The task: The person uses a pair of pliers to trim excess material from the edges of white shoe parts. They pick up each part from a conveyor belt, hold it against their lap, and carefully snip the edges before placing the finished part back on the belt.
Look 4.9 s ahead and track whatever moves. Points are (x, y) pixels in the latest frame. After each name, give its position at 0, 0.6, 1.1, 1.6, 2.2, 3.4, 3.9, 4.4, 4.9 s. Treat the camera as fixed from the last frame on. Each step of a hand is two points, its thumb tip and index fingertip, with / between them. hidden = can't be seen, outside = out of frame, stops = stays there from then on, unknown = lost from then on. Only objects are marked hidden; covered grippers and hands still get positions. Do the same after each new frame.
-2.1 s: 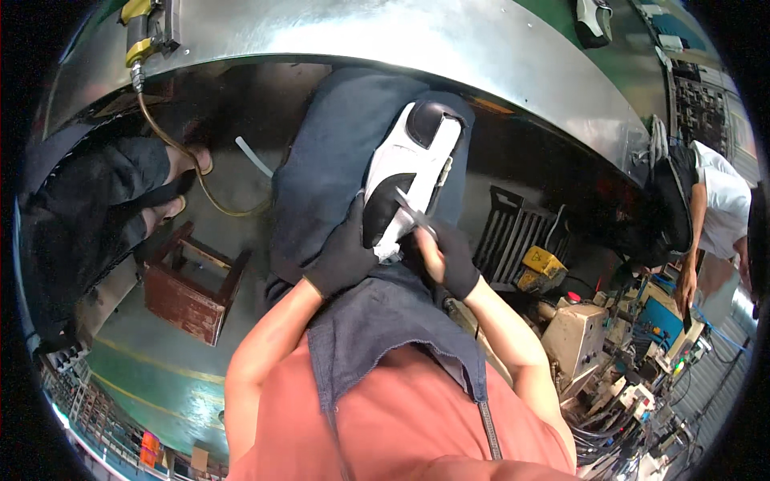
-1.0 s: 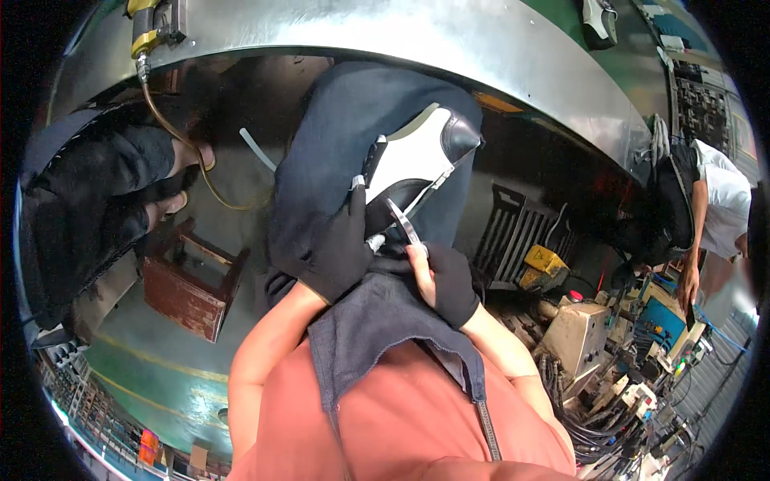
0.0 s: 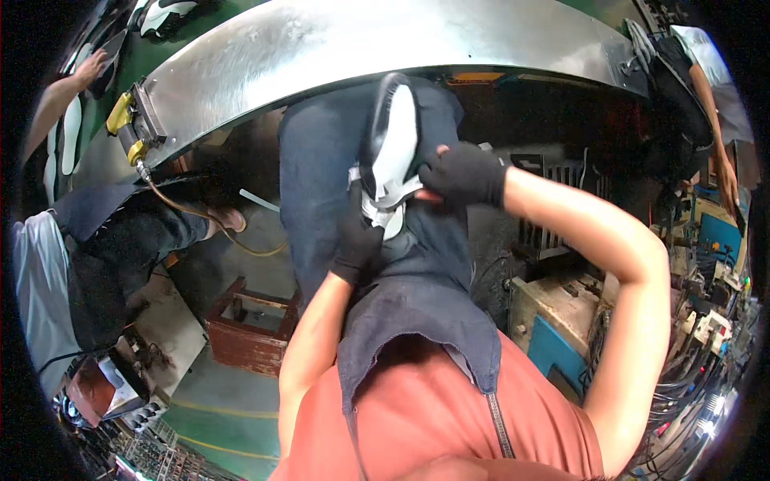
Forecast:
metal lasting pliers: (407, 189) (401, 214) (415, 180) (426, 175) (434, 193) (389, 209) (421, 191) (441, 213) (443, 213)
white and black shoe on a last: (390, 150) (359, 146) (388, 157) (384, 156) (379, 161) (386, 162) (379, 165) (358, 1) outside
left hand: (389, 209)/(359, 174) (358, 193)/(332, 173) (349, 154)/(372, 144) (374, 162)/(364, 145) (357, 157)/(373, 155) (393, 194)/(363, 150) (395, 201)/(364, 149) (355, 0)/outside (322, 26)/(312, 21)
right hand: (422, 198)/(442, 179) (427, 222)/(438, 214) (429, 192)/(445, 194) (444, 187)/(465, 180) (450, 212)/(457, 218) (411, 229)/(434, 213) (420, 201)/(428, 205) (447, 216)/(431, 233) (447, 222)/(433, 239)

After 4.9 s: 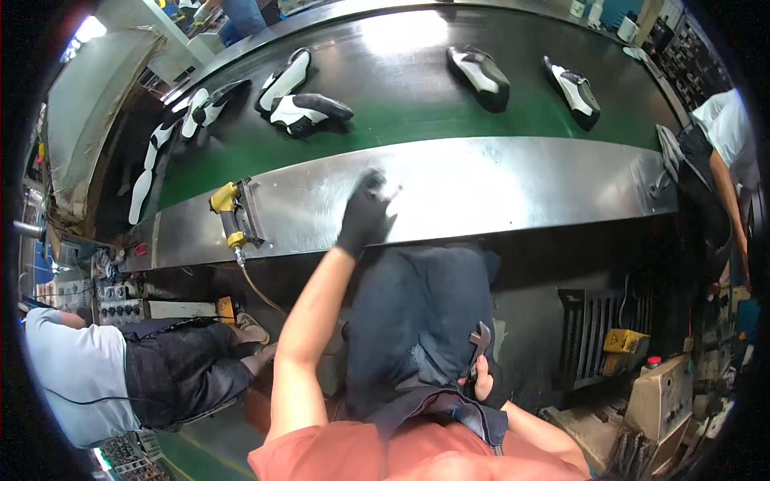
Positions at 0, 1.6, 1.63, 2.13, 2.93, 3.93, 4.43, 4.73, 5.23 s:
metal lasting pliers: (479, 350) (437, 305) (437, 307) (447, 350) (424, 334) hidden hidden (455, 343) (457, 312)
white and black shoe on a last: (308, 113) (402, 334) (403, 334) (427, 335) (416, 325) (416, 369) (420, 372) (417, 323) (435, 327)
left hand: (395, 190)/(388, 181) (404, 332)/(401, 294) (405, 324)/(405, 294) (433, 320)/(440, 301) (418, 299)/(425, 290) (349, 361)/(406, 327) (368, 343)/(405, 329) (385, 306)/(409, 299) (423, 316)/(412, 299)
right hand: (480, 357)/(467, 370) (443, 337)/(444, 340) (444, 341)/(445, 345) (459, 360)/(439, 373) (431, 353)/(426, 349) (432, 406)/(429, 390) (443, 413)/(443, 395) (447, 374)/(445, 371) (463, 307)/(453, 325)

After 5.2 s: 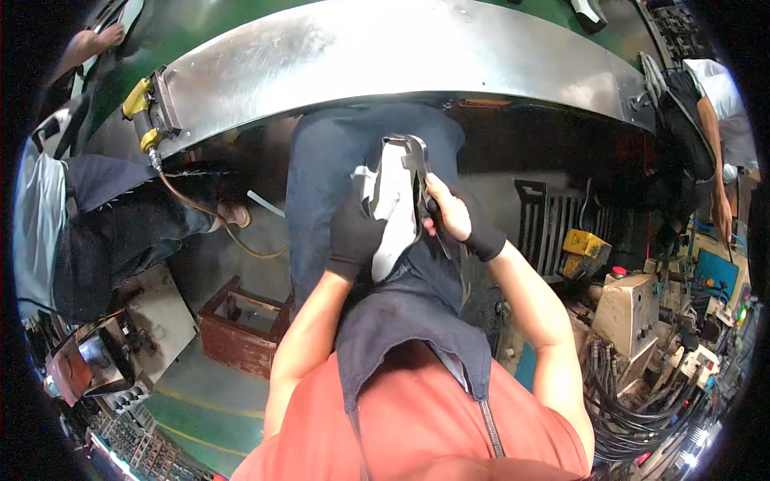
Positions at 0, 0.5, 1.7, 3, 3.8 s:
metal lasting pliers: (421, 186) (423, 213) (434, 239) (432, 238) (427, 227)
white and black shoe on a last: (396, 204) (406, 186) (395, 194) (404, 195) (414, 185)
left hand: (380, 192)/(365, 172) (409, 226)/(373, 193) (388, 236)/(378, 220) (399, 260)/(353, 212) (394, 236)/(373, 197)
right hand: (430, 179)/(416, 203) (441, 224)/(448, 225) (444, 247)/(446, 262) (426, 259)/(422, 274) (439, 240)/(453, 242)

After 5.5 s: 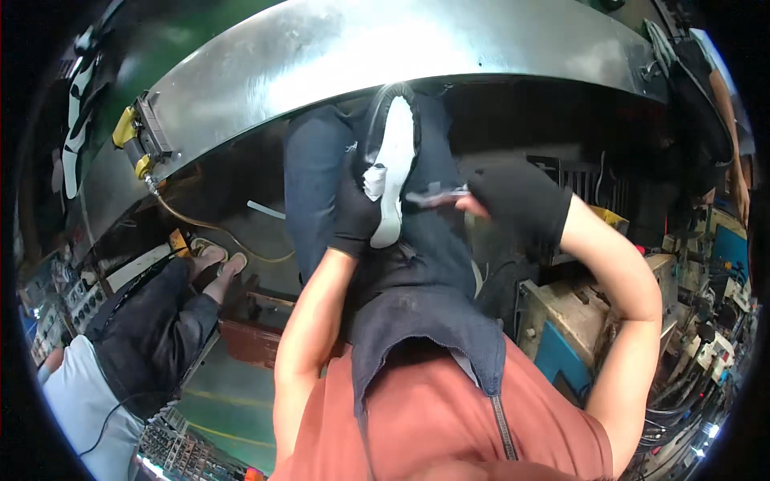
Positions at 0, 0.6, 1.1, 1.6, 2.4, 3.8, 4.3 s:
metal lasting pliers: (439, 196) (377, 238) (379, 276) (431, 210) (443, 176) (467, 193) (462, 177)
white and black shoe on a last: (390, 162) (397, 164) (392, 168) (378, 168) (362, 175) outside outside
left hand: (383, 171)/(366, 148) (397, 195)/(371, 155) (405, 226)/(380, 166) (397, 224)/(374, 169) (392, 219)/(382, 184) outside (228, 34)/(230, 15)
right hand: (448, 214)/(468, 208) (420, 250)/(431, 217) (413, 268)/(427, 251) (442, 227)/(447, 230) (450, 192)/(428, 209) (474, 203)/(435, 220) (472, 187)/(433, 210)

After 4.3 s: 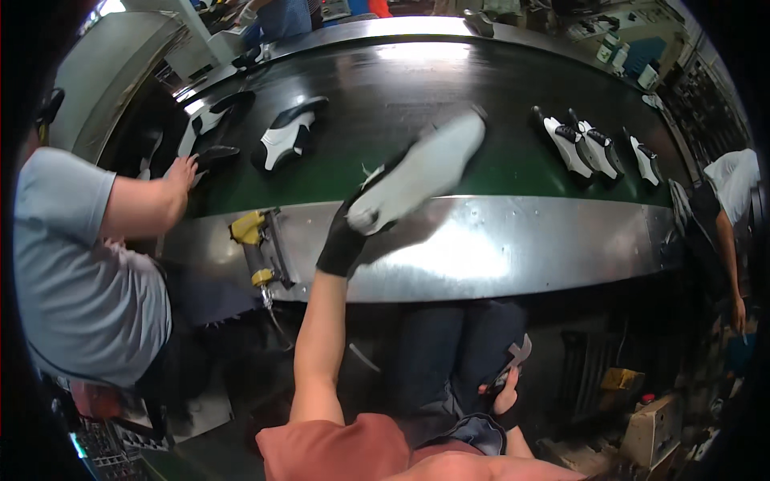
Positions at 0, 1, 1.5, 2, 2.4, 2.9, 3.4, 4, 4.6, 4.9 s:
metal lasting pliers: (515, 361) (475, 393) (477, 381) (479, 388) (468, 374) (464, 375) (467, 380) (472, 386) (476, 358) (484, 369)
white and black shoe on a last: (417, 171) (466, 386) (470, 380) (470, 379) (471, 373) (465, 380) (445, 417) (456, 367) (456, 372) (469, 357)
left hand: (372, 209)/(374, 188) (466, 366)/(481, 351) (468, 357)/(480, 345) (476, 360)/(484, 348) (479, 361)/(483, 352) (468, 361)/(477, 348) (460, 446)/(429, 395) (432, 360)/(441, 351) (451, 382)/(446, 358) (465, 386)/(447, 360)
right hand: (521, 369)/(489, 383) (489, 400)/(463, 410) (485, 400)/(478, 406) (489, 394)/(474, 407) (465, 390)/(461, 383) (463, 392)/(460, 392) (449, 455)/(441, 435) (474, 415)/(466, 416) (486, 356)/(466, 370) (493, 381)/(495, 384)

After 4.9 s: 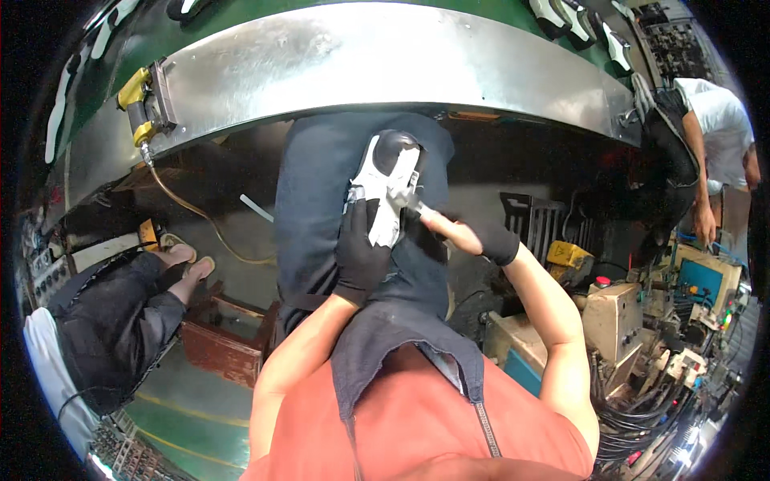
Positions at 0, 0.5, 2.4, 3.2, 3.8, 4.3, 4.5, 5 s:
metal lasting pliers: (411, 203) (396, 208) (392, 259) (429, 235) (424, 228) (428, 210) (417, 206) (411, 243)
white and black shoe on a last: (389, 184) (379, 194) (391, 193) (409, 191) (384, 173) (388, 178) (404, 185) (395, 179)
left hand: (389, 228)/(363, 194) (371, 192)/(356, 170) (392, 251)/(367, 220) (388, 240)/(373, 206) (370, 208)/(348, 181) (355, 167)/(375, 165) (378, 175)/(386, 168) (393, 184)/(369, 159)
right hand: (425, 217)/(429, 227) (408, 221)/(417, 229) (412, 282)/(421, 266) (443, 255)/(448, 258) (431, 232)/(449, 239) (437, 225)/(444, 232) (435, 220)/(450, 225) (439, 266)/(457, 254)

